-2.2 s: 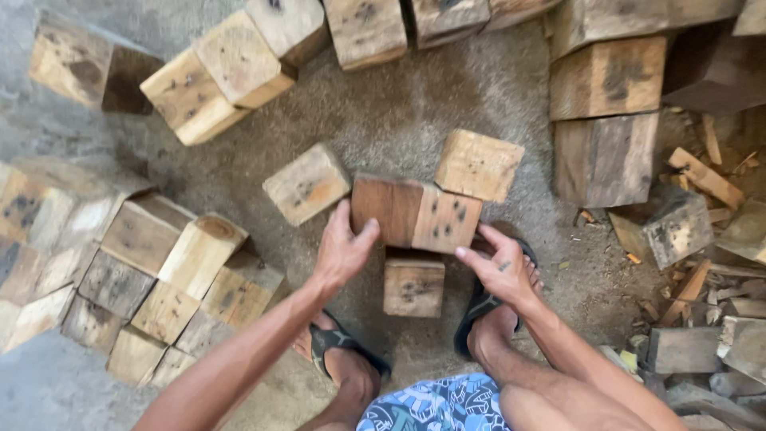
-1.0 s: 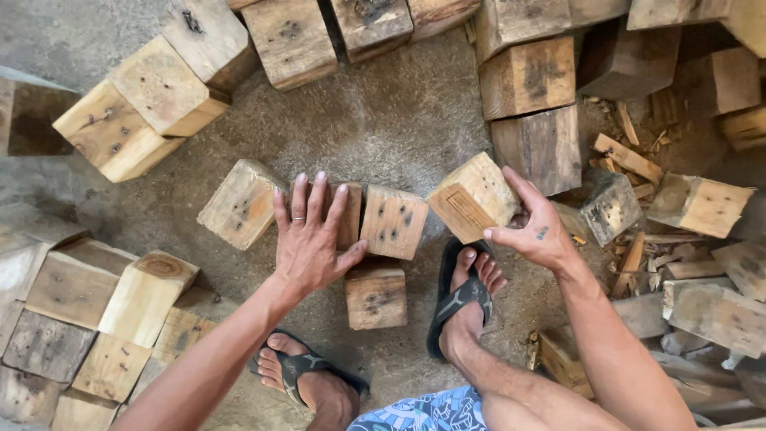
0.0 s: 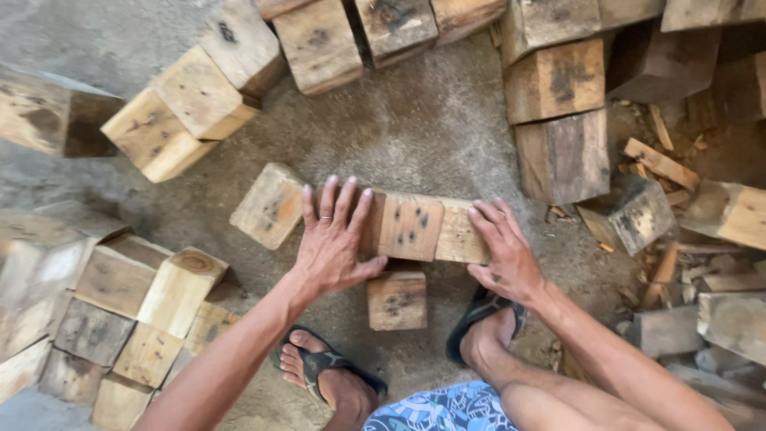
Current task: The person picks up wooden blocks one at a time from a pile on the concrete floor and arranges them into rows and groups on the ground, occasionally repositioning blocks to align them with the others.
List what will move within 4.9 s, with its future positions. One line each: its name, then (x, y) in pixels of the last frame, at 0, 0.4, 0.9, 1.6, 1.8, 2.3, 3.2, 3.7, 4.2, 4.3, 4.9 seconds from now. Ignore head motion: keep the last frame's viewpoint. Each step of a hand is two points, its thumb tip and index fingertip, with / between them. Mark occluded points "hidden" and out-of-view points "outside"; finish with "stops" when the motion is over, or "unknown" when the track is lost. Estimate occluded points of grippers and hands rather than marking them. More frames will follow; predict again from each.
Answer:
reddish-brown wooden block: (361, 223) (357, 220) (335, 180) (356, 221) (356, 222) (361, 223) (360, 219) (352, 214) (334, 196) (324, 183) (319, 181)
left hand: (383, 260)/(365, 189) (338, 255)/(343, 176) (357, 222)/(289, 156) (336, 251)/(350, 179) (340, 255)/(353, 181) (375, 263)/(369, 182) (368, 257)/(370, 180) (334, 258)/(328, 160) (323, 234)/(310, 149) (309, 213)/(297, 139) (260, 164)/(308, 142)
right hand: (472, 270)/(472, 212) (454, 264)/(474, 207) (453, 264)/(473, 208) (454, 260)/(473, 208) (453, 258)/(473, 207) (450, 261)/(472, 209) (451, 266)/(471, 215) (444, 271)/(483, 200) (456, 257)/(473, 197) stops

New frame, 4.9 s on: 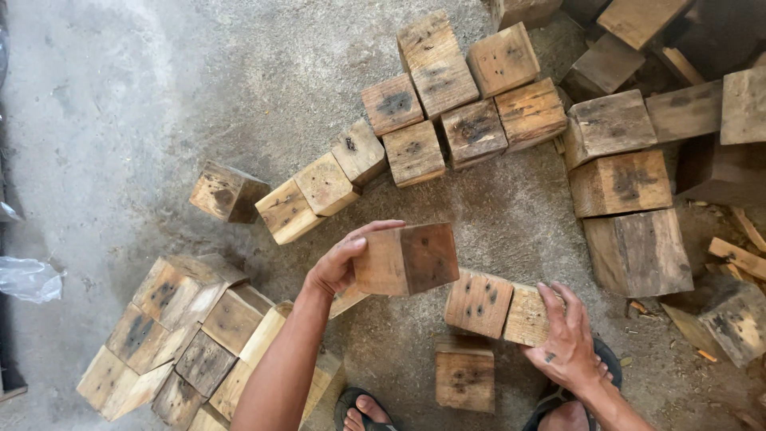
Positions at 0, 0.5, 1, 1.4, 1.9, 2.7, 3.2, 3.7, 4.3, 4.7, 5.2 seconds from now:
reddish-brown wooden block: (405, 259) (408, 218) (416, 224) (424, 251) (422, 244) outside outside stops
pinkish wooden block with dark nail holes: (479, 303) (479, 303) (479, 303) (479, 303) (479, 303) (479, 303) (479, 303) (479, 303) (448, 286) (422, 274) (424, 275)
pale yellow wooden block: (528, 315) (527, 315) (527, 315) (530, 316) (488, 279) stops
grey wooden block with an orange streak: hidden hidden hidden hidden hidden outside outside (731, 374) (574, 318) (539, 279) (534, 280)
left hand: (362, 241)/(397, 227) (355, 206)/(409, 209) (417, 268)/(390, 211) (404, 286)/(411, 211) (408, 282)/(402, 212) (489, 359)/(498, 313) (452, 320)/(452, 280) (447, 316)/(441, 268) (450, 304)/(414, 255) (434, 293)/(392, 243) (452, 313)/(411, 245)
right hand: (528, 346)/(543, 284) (528, 346)/(544, 282) (527, 342)/(545, 283) (521, 350)/(544, 285) (525, 322)/(552, 270) outside outside (690, 407)/outside (542, 340)/(620, 313) (522, 306)/(576, 272) (534, 316)/(551, 253)

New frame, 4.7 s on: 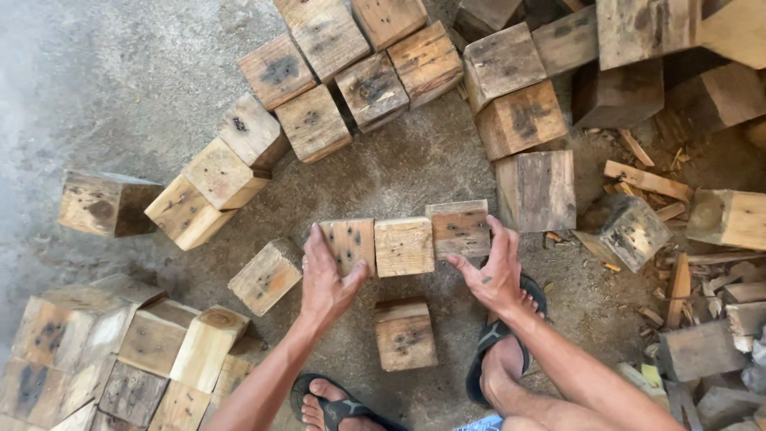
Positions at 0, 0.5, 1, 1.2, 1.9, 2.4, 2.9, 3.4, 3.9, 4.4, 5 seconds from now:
grey wooden block with an orange streak: (458, 229) (454, 230) (441, 169) (423, 133) (411, 131) (411, 131) (411, 131) (411, 131) (405, 129) (266, 206) (230, 238)
tan wooden block with an orange patch: (266, 277) (266, 277) (266, 277) (266, 277) (266, 277) (266, 277) (266, 277) (266, 277) (266, 277) (336, 306) (323, 315)
left hand: (364, 264)/(311, 222) (384, 280)/(330, 220) (380, 277)/(349, 222) (380, 275)/(350, 220) (382, 274)/(354, 217) (381, 273)/(354, 217) (385, 272)/(359, 214) (383, 278)/(360, 217) (385, 266)/(351, 212) (357, 317)/(338, 263) (276, 283)/(264, 275)
right hand: (450, 257)/(494, 215) (464, 264)/(469, 201) (469, 189)/(451, 135) (456, 152)/(426, 117) (441, 171)/(447, 138) (449, 154)/(452, 121) (558, 221)/(562, 225) (663, 293)/(701, 273) (399, 165)/(430, 87) (292, 239)/(301, 143) (255, 264)/(255, 193)

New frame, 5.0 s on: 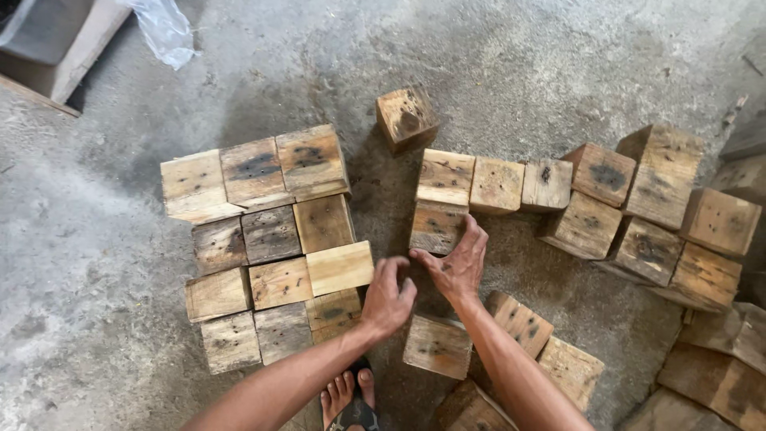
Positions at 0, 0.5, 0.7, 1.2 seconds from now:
pinkish wooden block with dark nail holes: (519, 327) (519, 327) (524, 343) (524, 318)
pale yellow wooden block: (570, 372) (570, 372) (570, 372) (555, 352)
left hand: (410, 281)/(403, 265) (459, 342)/(461, 292) (486, 371)/(512, 309) (479, 331)/(531, 288)
right hand: (411, 253)/(470, 216) (566, 335)/(580, 291) (563, 416)/(604, 338) (537, 382)/(575, 332)

